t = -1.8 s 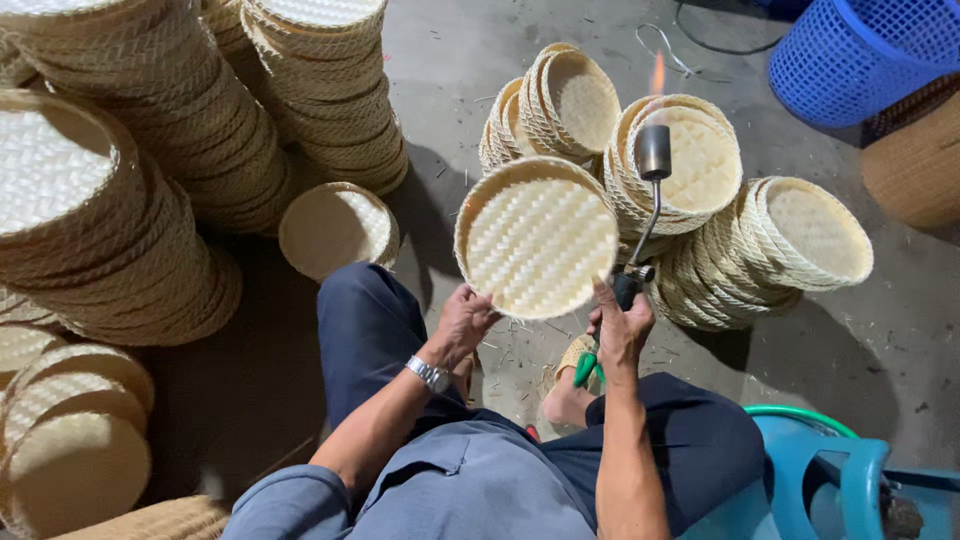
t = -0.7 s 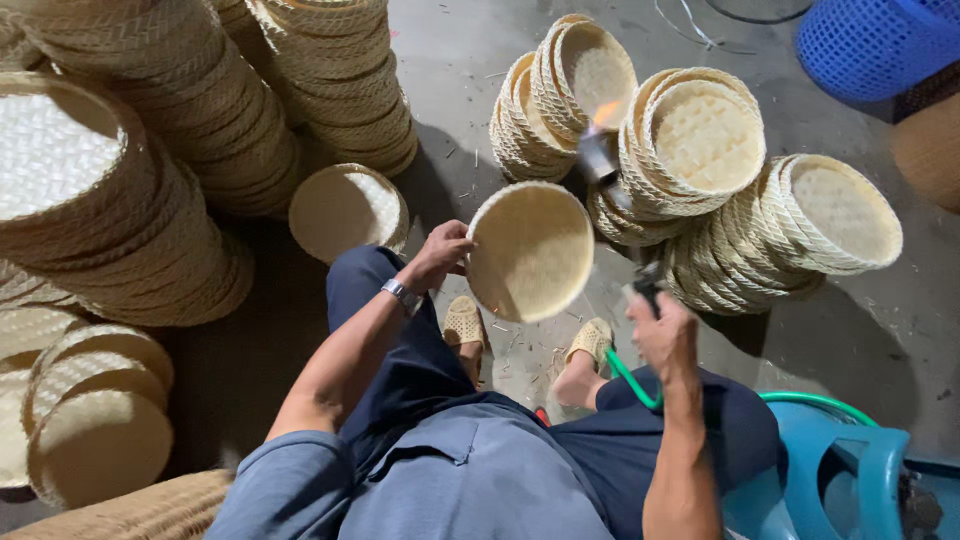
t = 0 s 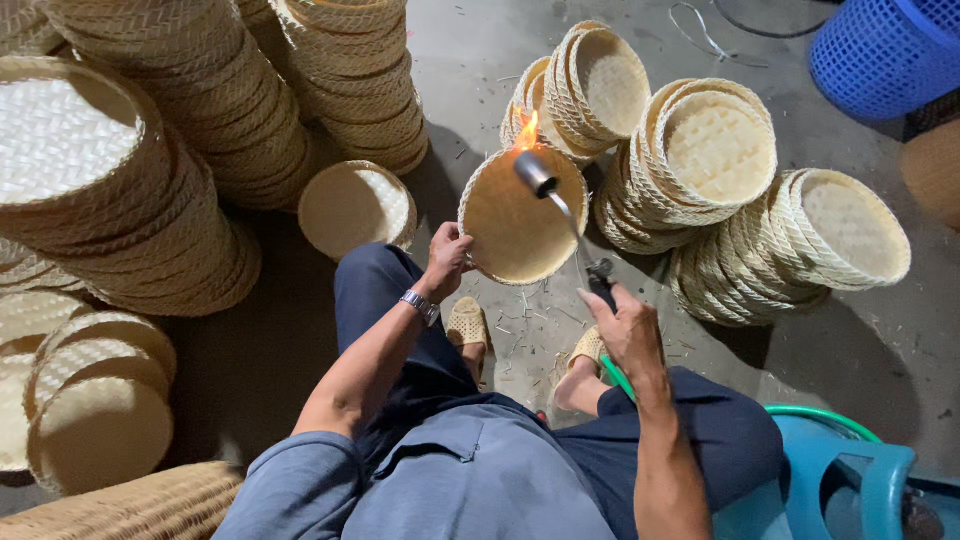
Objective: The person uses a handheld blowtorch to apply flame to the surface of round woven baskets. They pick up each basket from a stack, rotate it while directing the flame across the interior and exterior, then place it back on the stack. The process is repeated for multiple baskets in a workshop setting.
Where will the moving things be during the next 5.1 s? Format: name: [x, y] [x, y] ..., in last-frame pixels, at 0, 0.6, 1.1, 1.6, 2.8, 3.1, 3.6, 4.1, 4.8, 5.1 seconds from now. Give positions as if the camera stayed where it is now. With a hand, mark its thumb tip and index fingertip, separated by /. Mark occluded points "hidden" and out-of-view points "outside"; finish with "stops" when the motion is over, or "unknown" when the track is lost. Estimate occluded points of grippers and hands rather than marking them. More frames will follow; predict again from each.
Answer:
gas blowtorch: [574, 233] [551, 254] [571, 252] [575, 250] [614, 223] [619, 224] [620, 224] [629, 212] [643, 241] [647, 249]
round woven bamboo basket: [522, 214] [502, 167] [476, 141] [467, 140] [485, 164] [489, 160] [497, 160] [502, 178] [507, 189] [511, 185]
left hand: [471, 237]/[470, 230] [454, 215]/[448, 205] [441, 207]/[432, 203] [437, 208]/[426, 201] [425, 183]/[427, 170] [428, 172]/[430, 160] [437, 173]/[439, 161] [446, 179]/[450, 169] [473, 171]/[472, 153] [489, 139]/[506, 129]
right hand: [587, 295]/[600, 299] [577, 316]/[593, 318] [581, 316]/[599, 323] [597, 305]/[615, 311] [625, 289]/[638, 306] [627, 294]/[638, 313] [634, 283]/[645, 303] [636, 281]/[641, 297] [651, 305]/[654, 328] [664, 315]/[664, 337]

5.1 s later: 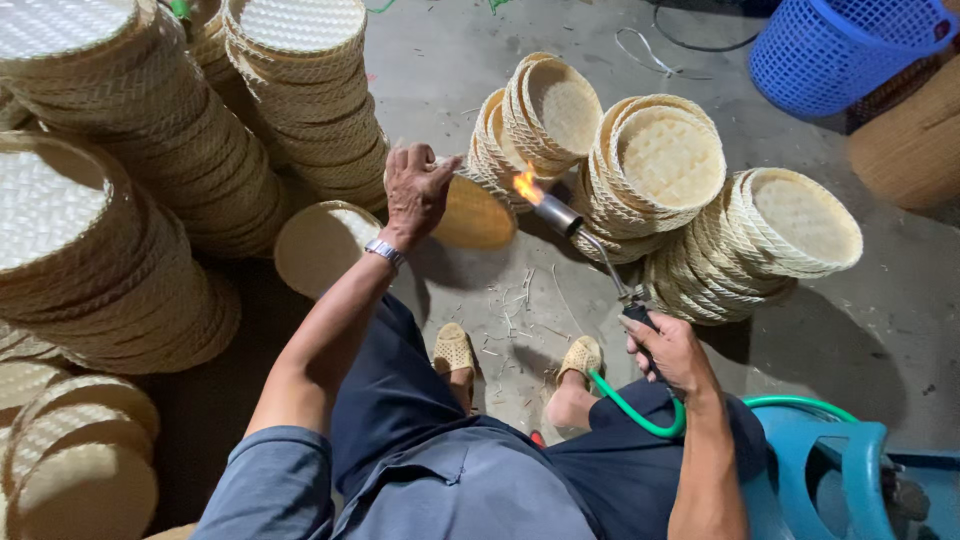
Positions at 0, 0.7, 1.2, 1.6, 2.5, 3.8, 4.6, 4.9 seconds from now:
gas blowtorch: [605, 260] [557, 264] [571, 254] [550, 260] [588, 243] [596, 240] [557, 273] [564, 263]
round woven bamboo basket: [470, 212] [450, 228] [456, 248] [449, 243] [468, 243] [442, 192] [433, 173] [438, 179]
left hand: [444, 170]/[458, 160] [443, 197]/[440, 184] [451, 225]/[459, 216] [453, 232]/[459, 217] [422, 227]/[439, 210] [364, 201]/[370, 182] [370, 198]/[371, 178] [370, 193]/[370, 175]
right hand: [627, 321]/[631, 343] [584, 320]/[590, 339] [593, 309]/[600, 329] [580, 313]/[592, 332] [610, 300]/[620, 321] [629, 299]/[639, 321] [599, 327]/[604, 343] [599, 317]/[609, 335]

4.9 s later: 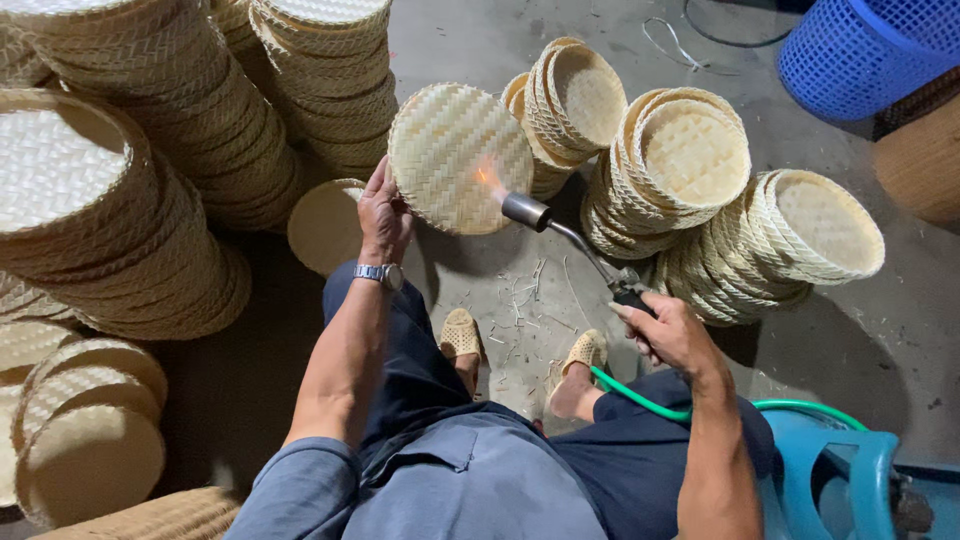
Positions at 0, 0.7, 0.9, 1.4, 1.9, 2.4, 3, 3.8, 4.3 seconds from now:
gas blowtorch: [586, 252] [599, 213] [595, 221] [563, 226] [552, 246] [582, 258] [594, 222] [620, 218] [612, 214]
round woven bamboo basket: [459, 159] [478, 184] [480, 191] [479, 209] [461, 188] [442, 180] [430, 175] [329, 216] [336, 216]
left hand: [390, 171]/[391, 152] [409, 170]/[419, 153] [421, 178]/[430, 160] [453, 192]/[461, 175] [425, 181]/[426, 160] [393, 173]/[397, 154] [403, 140]/[413, 133] [375, 257]/[380, 256] [385, 268]/[385, 259]
right hand: [620, 308]/[628, 327] [631, 279]/[640, 298] [625, 280]/[635, 300] [603, 278]/[614, 294] [598, 302]/[608, 315] [618, 308]/[634, 329] [621, 283]/[628, 301] [632, 288]/[633, 302] [630, 286]/[630, 297]

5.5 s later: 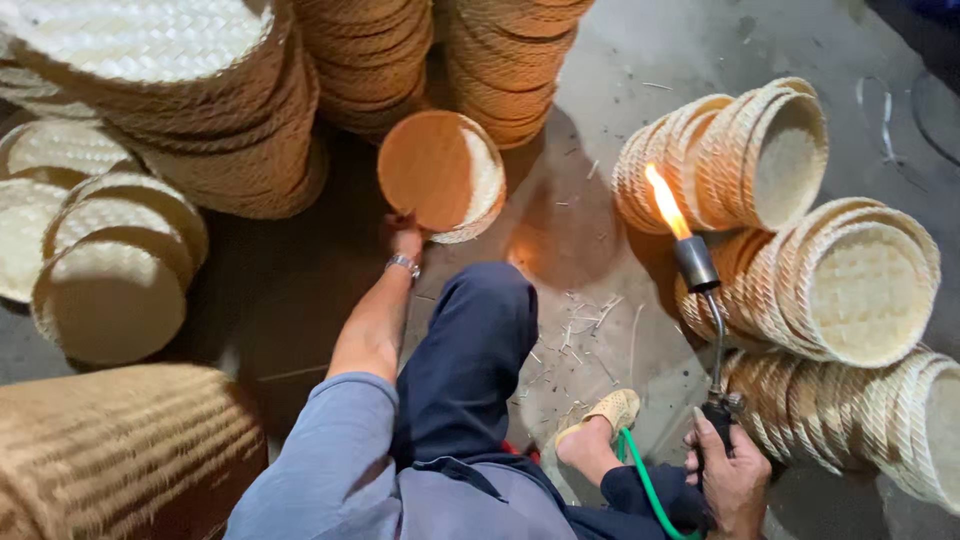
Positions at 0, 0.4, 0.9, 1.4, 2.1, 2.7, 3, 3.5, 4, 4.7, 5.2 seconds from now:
gas blowtorch: [720, 339] [882, 349] outside outside outside [787, 341] [671, 353] [687, 344] [723, 336] [740, 347] [754, 346]
round woven bamboo basket: [435, 171] [452, 188] stops
round woven bamboo basket: [869, 287] [869, 287] [869, 287] [852, 290] [807, 262] [604, 174] [585, 136] [603, 139] [611, 159] [634, 196] [633, 209]
left hand: [413, 203]/[403, 214] [399, 210]/[392, 216] [611, 225]/[614, 212] [788, 293]/[765, 280] [734, 272]/[718, 271] [548, 240]/[534, 232] [538, 212]/[522, 208] [536, 219]/[523, 204] [538, 226]/[529, 211] [542, 225]/[543, 210] [551, 213]/[546, 200]
right hand: [701, 419]/[692, 433] [799, 419]/[786, 423] [868, 428]/[859, 434] [916, 455]/[891, 462] [925, 461]/[898, 466] [749, 414]/[741, 426] [669, 427]/[681, 416] [678, 420]/[688, 412] [702, 412]/[713, 415] [718, 416]/[723, 425] [729, 417]/[732, 431]

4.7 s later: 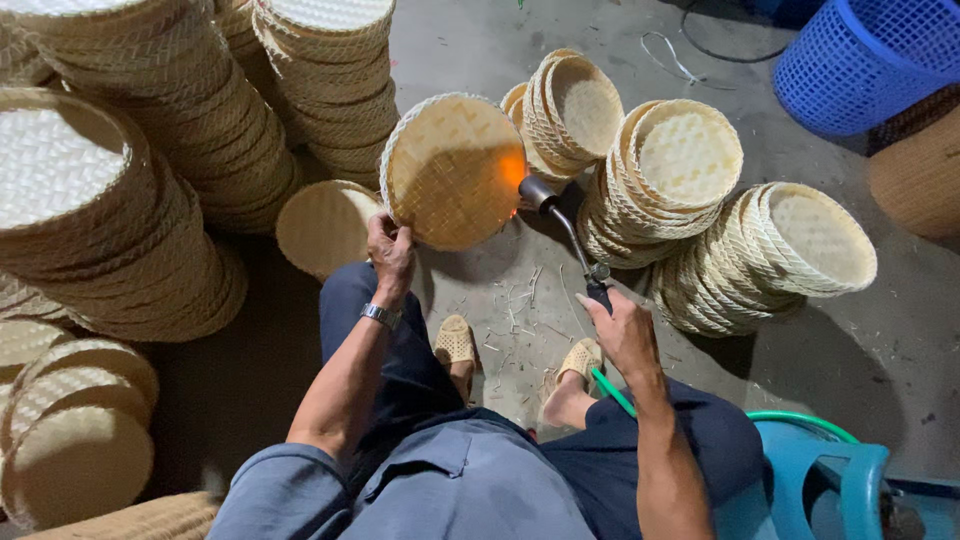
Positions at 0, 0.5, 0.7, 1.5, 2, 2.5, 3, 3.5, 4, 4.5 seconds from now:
gas blowtorch: [573, 240] [580, 234] [585, 230] [572, 220] [567, 224] [560, 240] [538, 286] [539, 225] [643, 224] [645, 228]
round woven bamboo basket: [454, 171] [458, 180] [459, 186] [469, 209] [490, 216] [487, 203] [454, 174] [488, 205] [534, 233] [548, 302]
left hand: [403, 225]/[398, 214] [402, 212]/[395, 204] [401, 211]/[396, 201] [420, 216]/[411, 213] [440, 220]/[433, 214] [437, 220]/[432, 212] [422, 218]/[412, 218] [450, 252]/[441, 251] [500, 296]/[494, 290] [485, 258]/[482, 236]
right hand: [582, 299]/[597, 307] [589, 296]/[603, 307] [592, 294]/[602, 306] [577, 279]/[591, 297] [568, 285]/[583, 296] [569, 292]/[582, 302] [557, 336]/[567, 345] [549, 288]/[558, 296] [582, 282]/[597, 290] [618, 306]/[627, 300]

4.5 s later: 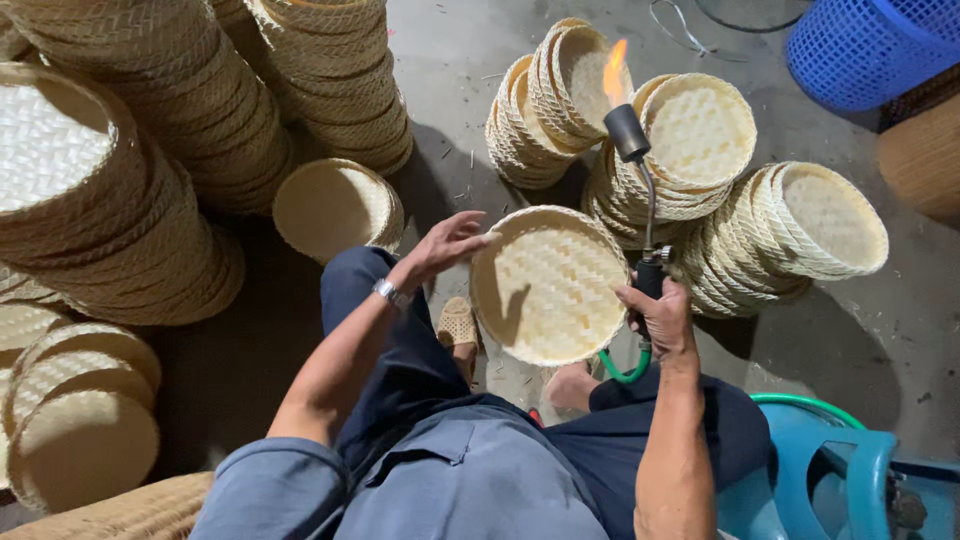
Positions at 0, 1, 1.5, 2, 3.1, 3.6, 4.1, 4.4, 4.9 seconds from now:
gas blowtorch: [651, 210] [524, 253] [555, 236] [526, 263] [564, 239] [580, 232] [588, 242] [599, 232] [603, 233]
round woven bamboo basket: [549, 285] [503, 221] [503, 211] [481, 168] [447, 145] [457, 150] [467, 149] [477, 156] [475, 176]
left hand: [485, 239]/[483, 216] [453, 236]/[451, 227] [452, 236]/[451, 227] [435, 216]/[430, 212] [411, 201]/[404, 198] [410, 198]/[405, 192] [410, 177]/[408, 170] stops
right hand: [621, 289]/[630, 284] [552, 312]/[565, 302] [564, 293]/[581, 301] [554, 316]/[571, 318] [577, 303]/[597, 308] [595, 290]/[615, 294] [605, 291]/[625, 298] [614, 290]/[630, 304] [614, 287]/[628, 304]

